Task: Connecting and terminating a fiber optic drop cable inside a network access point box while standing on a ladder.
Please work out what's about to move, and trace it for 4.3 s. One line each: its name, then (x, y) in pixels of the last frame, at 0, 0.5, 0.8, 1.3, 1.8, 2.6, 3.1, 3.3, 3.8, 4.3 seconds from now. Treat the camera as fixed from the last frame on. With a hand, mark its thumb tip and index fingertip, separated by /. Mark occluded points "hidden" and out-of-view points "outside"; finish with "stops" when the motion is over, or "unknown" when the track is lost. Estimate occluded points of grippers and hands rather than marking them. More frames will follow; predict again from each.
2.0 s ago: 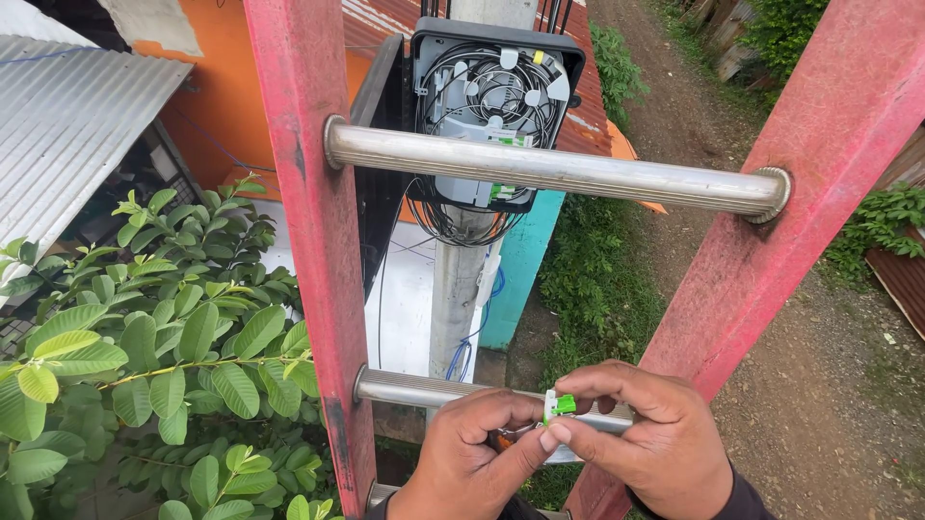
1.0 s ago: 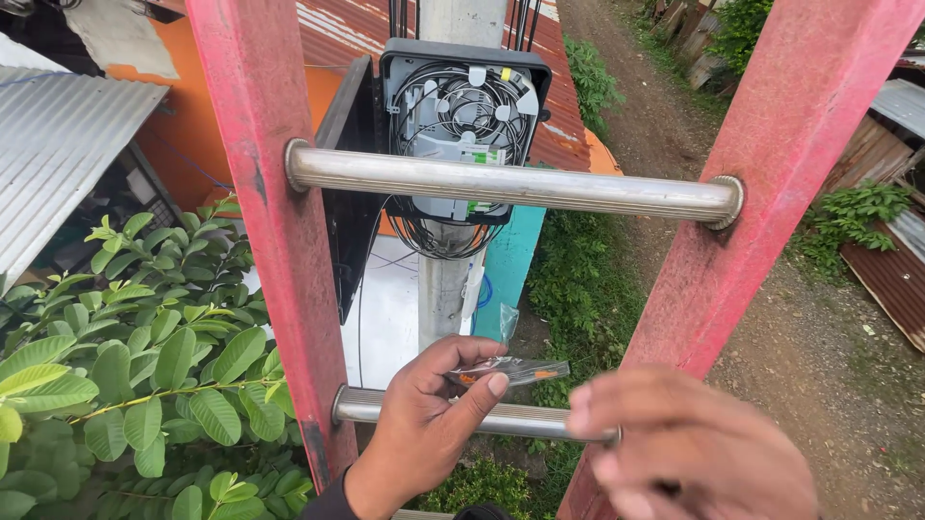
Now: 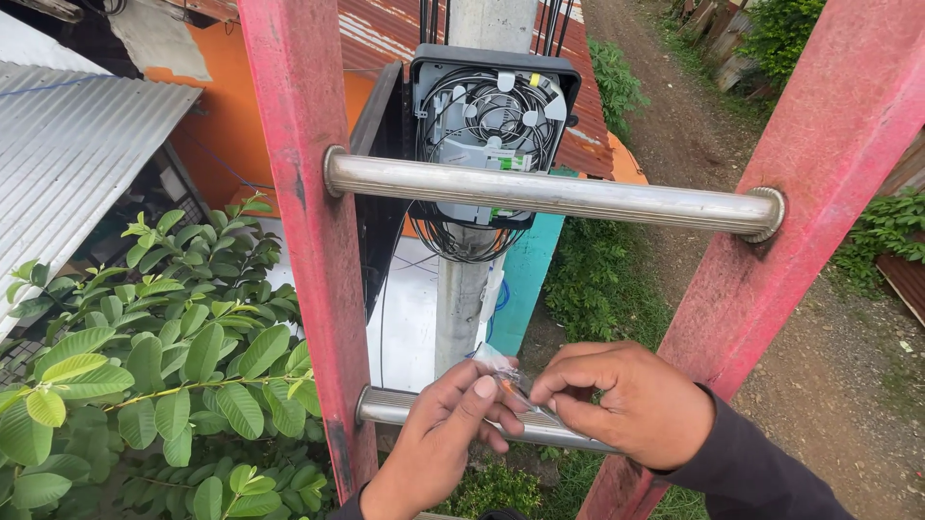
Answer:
small clear plastic bag: (506, 381) (513, 387) (525, 408) (531, 407) (539, 413) (547, 434) (554, 411) (558, 428) (558, 423) (536, 353)
small orange plastic clip: (507, 387) (510, 390) (512, 391) (515, 394) (524, 406) (533, 421) (546, 402) (555, 428) (554, 414) (601, 388)
thin black fiber drop cable: hidden hidden hidden hidden hidden (508, 390) (520, 378) (528, 387) (527, 382) (501, 330)
left hand: (498, 397)/(520, 367) (499, 371)/(523, 393) (496, 375)/(526, 387) (495, 387)/(519, 390) (504, 404)/(524, 404) (516, 406)/(530, 421) (527, 394)/(535, 396) (533, 404)/(541, 405) (538, 406)/(541, 404) (517, 358)/(521, 355)
right hand: (557, 413)/(540, 403) (565, 411)/(524, 392) (556, 419)/(517, 401) (551, 421)/(526, 405) (562, 425)/(547, 405) (552, 436)/(551, 413) (560, 421)/(564, 397) (557, 437)/(562, 415) (562, 433)/(562, 405) (601, 416)/(602, 401)

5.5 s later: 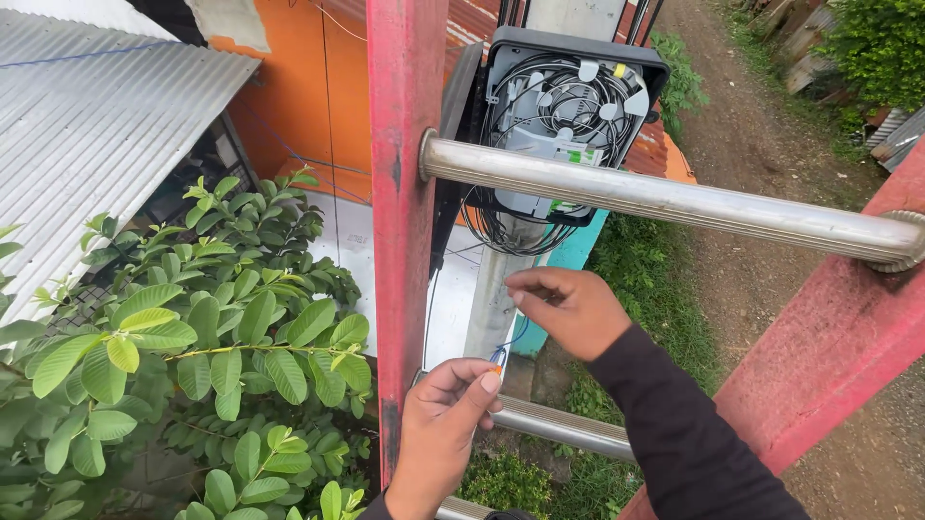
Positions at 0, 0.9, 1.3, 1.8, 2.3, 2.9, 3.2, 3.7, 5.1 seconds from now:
small orange plastic clip: (496, 371) (478, 240) (535, 281) (536, 247) (537, 223) (523, 230) (516, 234) (474, 288) (473, 260)
thin black fiber drop cable: (523, 326) (577, 304) (535, 270) (556, 220) (558, 214) (537, 227) (527, 232) (494, 270) (483, 269)
left hand: (494, 374)/(499, 366) (470, 263)/(481, 247) (528, 281)/(531, 273) (512, 233)/(512, 229) (535, 228)/(534, 223) (556, 214)/(557, 214) (512, 241)/(513, 234) (473, 297)/(472, 284) (470, 273)/(468, 258)
right hand: (513, 306)/(503, 289) (579, 292)/(558, 274) (550, 288)/(534, 271) (545, 231)/(540, 221) (559, 226)/(553, 216) (568, 206)/(570, 200) (539, 233)/(537, 224) (494, 273)/(489, 268) (486, 277)/(490, 264)

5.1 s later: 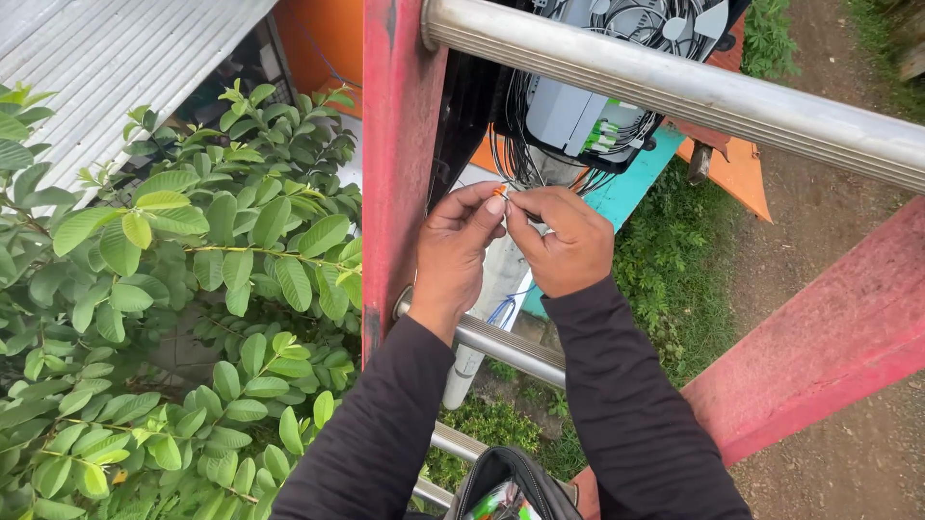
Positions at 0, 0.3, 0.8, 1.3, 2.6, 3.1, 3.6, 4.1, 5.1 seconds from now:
small orange plastic clip: (500, 191) (493, 185) (492, 190) (493, 189) (489, 181) (497, 184) (492, 183) (501, 180) (517, 174)
thin black fiber drop cable: (509, 199) (499, 195) (495, 197) (496, 195) (493, 190) (500, 192) (497, 191) (506, 188) (521, 183)
left hand: (495, 204)/(495, 188) (487, 201)/(489, 186) (485, 203)/(487, 188) (484, 204)/(490, 187) (484, 194)/(488, 180) (492, 199)/(495, 185) (489, 199)/(494, 184) (499, 191)/(501, 176) (509, 184)/(514, 169)
right hand: (510, 208)/(517, 195) (502, 202)/(509, 191) (494, 202)/(502, 192) (495, 202)/(503, 192) (498, 203)/(498, 189) (502, 200)/(507, 192) (495, 205)/(502, 195) (505, 199)/(509, 190) (519, 193)/(528, 184)

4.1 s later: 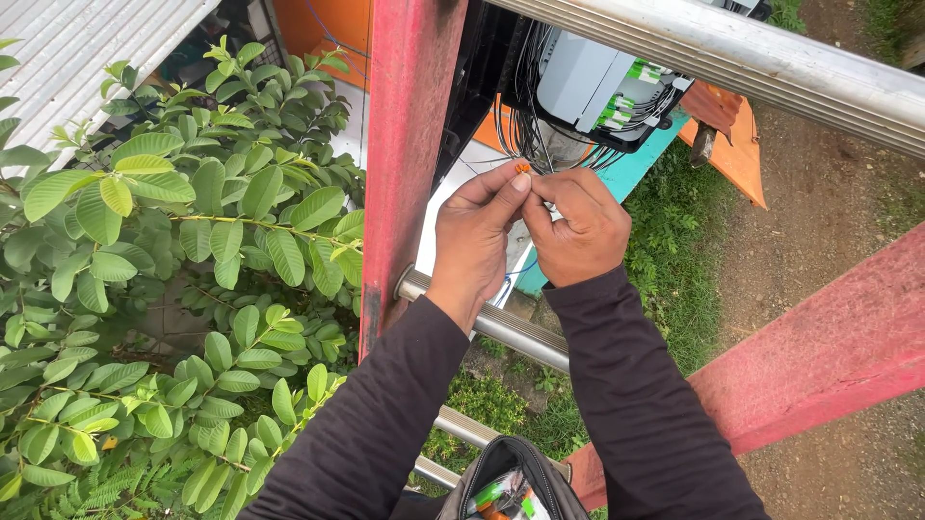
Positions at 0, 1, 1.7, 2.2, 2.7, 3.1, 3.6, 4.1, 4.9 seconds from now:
right hand: (527, 190)/(533, 181) (543, 184)/(553, 175) (542, 186)/(546, 178) (540, 185)/(545, 177) (536, 189)/(542, 182) (537, 187)/(545, 179) stops

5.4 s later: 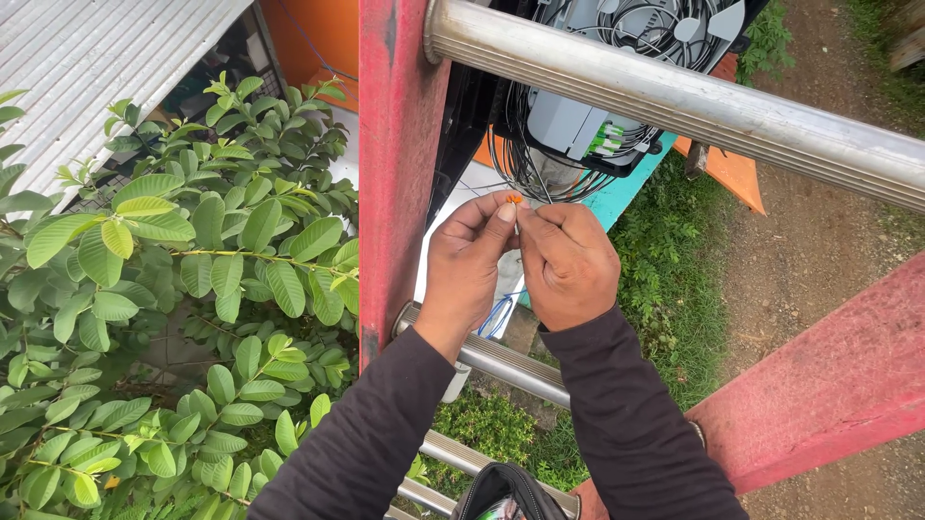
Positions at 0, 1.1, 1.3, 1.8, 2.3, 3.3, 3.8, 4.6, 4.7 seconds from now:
small orange plastic clip: (515, 199) (530, 203) (533, 203) (523, 199) (526, 203) stops
thin black fiber drop cable: (517, 211) (530, 230) (529, 229) (529, 223) stops
left hand: (506, 208)/(517, 197) (529, 214)/(530, 206) (529, 210)/(528, 203) (519, 206)/(522, 198) (519, 213)/(525, 210) (517, 217)/(521, 211) (513, 222)/(519, 218) (521, 220)/(523, 211) (521, 219)/(523, 211)
right hand: (520, 223)/(519, 208) (533, 216)/(535, 195) (540, 217)/(537, 195) (531, 218)/(525, 208) (531, 223)/(528, 214) stops

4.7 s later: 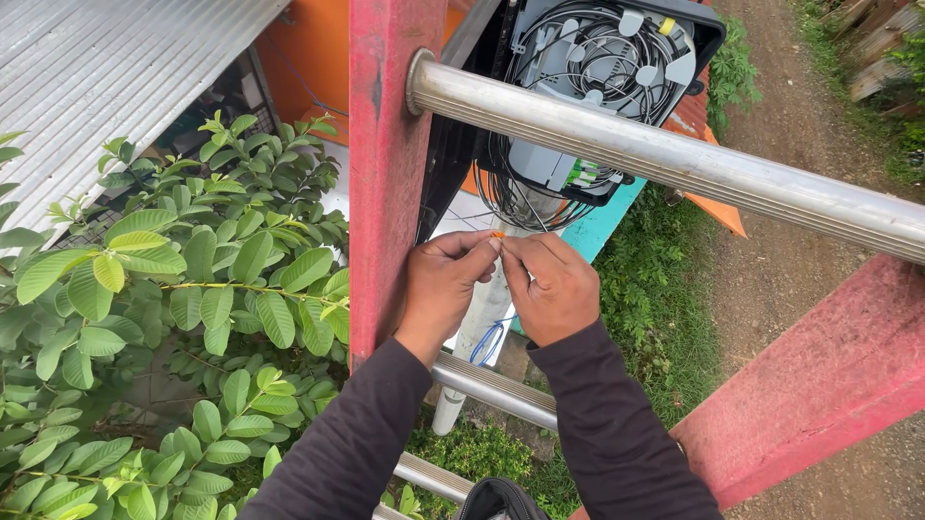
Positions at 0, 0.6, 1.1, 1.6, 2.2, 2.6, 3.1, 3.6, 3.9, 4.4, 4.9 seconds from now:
right hand: (504, 252)/(506, 241) (505, 250)/(509, 243) (509, 250)/(513, 242) (509, 250)/(508, 247) (512, 250)/(513, 248) (510, 250)/(514, 247) (508, 255)/(512, 247) (514, 253)/(517, 250) (520, 250)/(526, 247) (516, 254)/(523, 249) (513, 250)/(520, 238)

